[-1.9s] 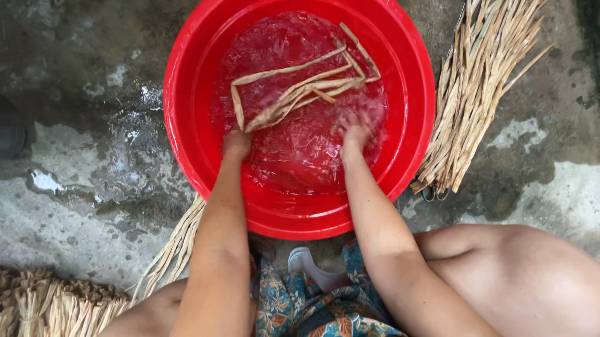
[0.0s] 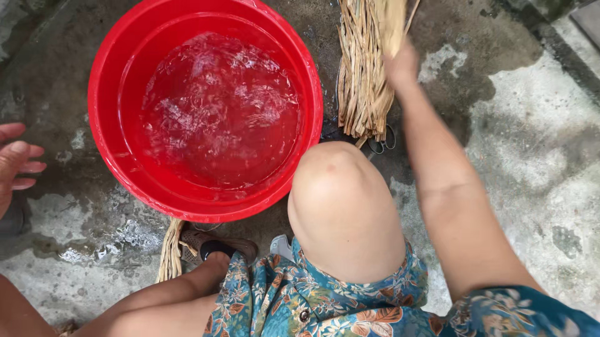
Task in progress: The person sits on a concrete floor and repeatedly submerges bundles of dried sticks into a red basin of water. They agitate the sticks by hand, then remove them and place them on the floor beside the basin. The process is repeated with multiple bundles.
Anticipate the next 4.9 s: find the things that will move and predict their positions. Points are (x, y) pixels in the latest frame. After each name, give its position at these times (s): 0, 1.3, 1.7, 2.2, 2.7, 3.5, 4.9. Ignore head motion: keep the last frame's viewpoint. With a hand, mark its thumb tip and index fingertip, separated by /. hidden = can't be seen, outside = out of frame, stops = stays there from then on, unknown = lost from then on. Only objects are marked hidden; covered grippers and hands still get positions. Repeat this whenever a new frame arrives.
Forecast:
small bundle of dried sticks: (172, 251) (159, 268) (181, 250) (77, 250) (183, 94) (196, 115) (170, 122)
right hand: (385, 55)/(399, 42) (315, 54)/(304, 30) (304, 46)/(295, 24) (266, 49)/(251, 28) (235, 52)/(231, 47) (269, 55)/(268, 40) (244, 129)/(244, 132)

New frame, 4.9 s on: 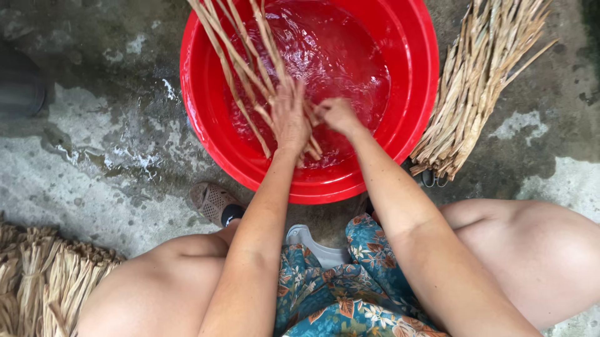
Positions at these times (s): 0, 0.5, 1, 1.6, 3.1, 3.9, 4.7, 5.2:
small bundle of dried sticks: (255, 75) (234, 99) (235, 105) (253, 95) (303, 86) (281, 89) (302, 131) (275, 106)
left hand: (295, 118)/(298, 81) (281, 133)/(279, 121) (321, 137)/(309, 119) (315, 109)/(323, 114) (306, 142)/(297, 137) (290, 133)/(287, 132) (244, 186)/(241, 176) (276, 151)/(271, 144)
right hand: (321, 110)/(318, 112) (401, 19)/(391, 19) (331, 125)/(325, 124) (379, 101)/(368, 97) (303, 133)/(307, 133) (309, 115)/(314, 117) (386, 65)/(371, 67) (278, 101)/(267, 104)

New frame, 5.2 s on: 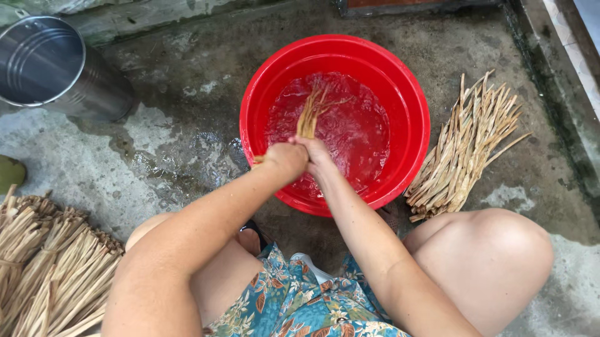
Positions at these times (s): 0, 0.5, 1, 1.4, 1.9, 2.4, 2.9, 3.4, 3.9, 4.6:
small bundle of dried sticks: (304, 129) (322, 160) (257, 85) (272, 86) (285, 92) (288, 94) (288, 94) (291, 96) (291, 98) (293, 101)
left hand: (299, 158)/(296, 154) (294, 160)/(303, 153) (253, 95)/(245, 86) (266, 100)/(256, 93) (278, 103)/(269, 97) (278, 106)/(270, 100) (279, 106)/(270, 101) (281, 109)/(273, 104) (283, 111)/(275, 105) (285, 113)/(276, 106)
right hand: (306, 127)/(297, 132) (383, 139)/(375, 143) (358, 130)/(339, 131) (349, 143)/(334, 146) (349, 144)/(335, 147) (347, 146)/(334, 148) stops

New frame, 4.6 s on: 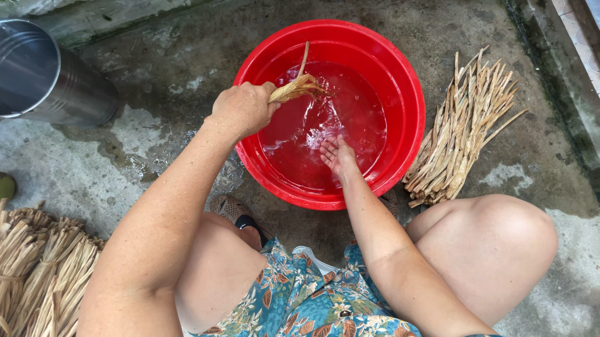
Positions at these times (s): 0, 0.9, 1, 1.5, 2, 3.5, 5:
small bundle of dried sticks: (286, 92) (315, 143) (319, 153) (273, 116) (317, 152) (298, 117) (313, 130)
left hand: (278, 104)/(269, 98) (298, 168)/(301, 155) (296, 173)/(300, 163) (265, 135)/(255, 137) (307, 181)/(300, 176) (304, 122)/(315, 125) (341, 187)/(334, 181)
right hand: (340, 136)/(328, 139) (316, 125)/(314, 127) (335, 123)/(332, 126) (362, 121)/(344, 138) (316, 125)/(315, 126) (305, 134)/(308, 137) (312, 146)/(319, 140)

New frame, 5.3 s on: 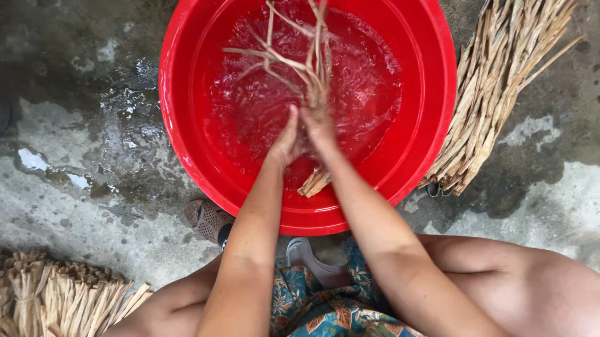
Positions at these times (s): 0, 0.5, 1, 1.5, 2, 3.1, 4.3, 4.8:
small bundle of dried sticks: (316, 98) (293, 97) (304, 100) (333, 132) (290, 114) (288, 90) (288, 89) (292, 128)
left hand: (296, 105)/(307, 111) (289, 96)/(305, 99) (314, 104)/(316, 109) (339, 155)/(338, 154) (282, 92)/(307, 89) (263, 76)/(234, 63) (310, 119)/(310, 115) (298, 162)/(286, 147)
right hand: (307, 108)/(306, 107) (295, 91)/(310, 67) (337, 82)/(335, 92) (322, 111)/(322, 120) (283, 95)/(294, 77) (332, 86)/(334, 84) (317, 108)/(301, 108) (321, 119)/(274, 123)

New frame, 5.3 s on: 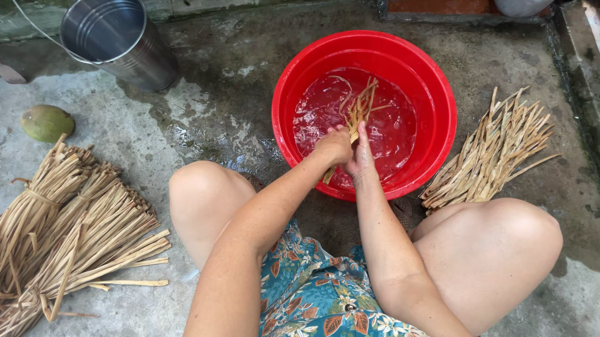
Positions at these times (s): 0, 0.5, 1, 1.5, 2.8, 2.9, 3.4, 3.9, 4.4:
left hand: (345, 153)/(340, 133) (345, 153)/(341, 131) (344, 154)/(340, 127) (345, 155)/(341, 129) (348, 156)/(340, 143) stops
right hand: (364, 121)/(338, 127) (363, 121)/(339, 127) (361, 121)/(339, 126) (361, 120)/(340, 126) (362, 122)/(346, 127) stops

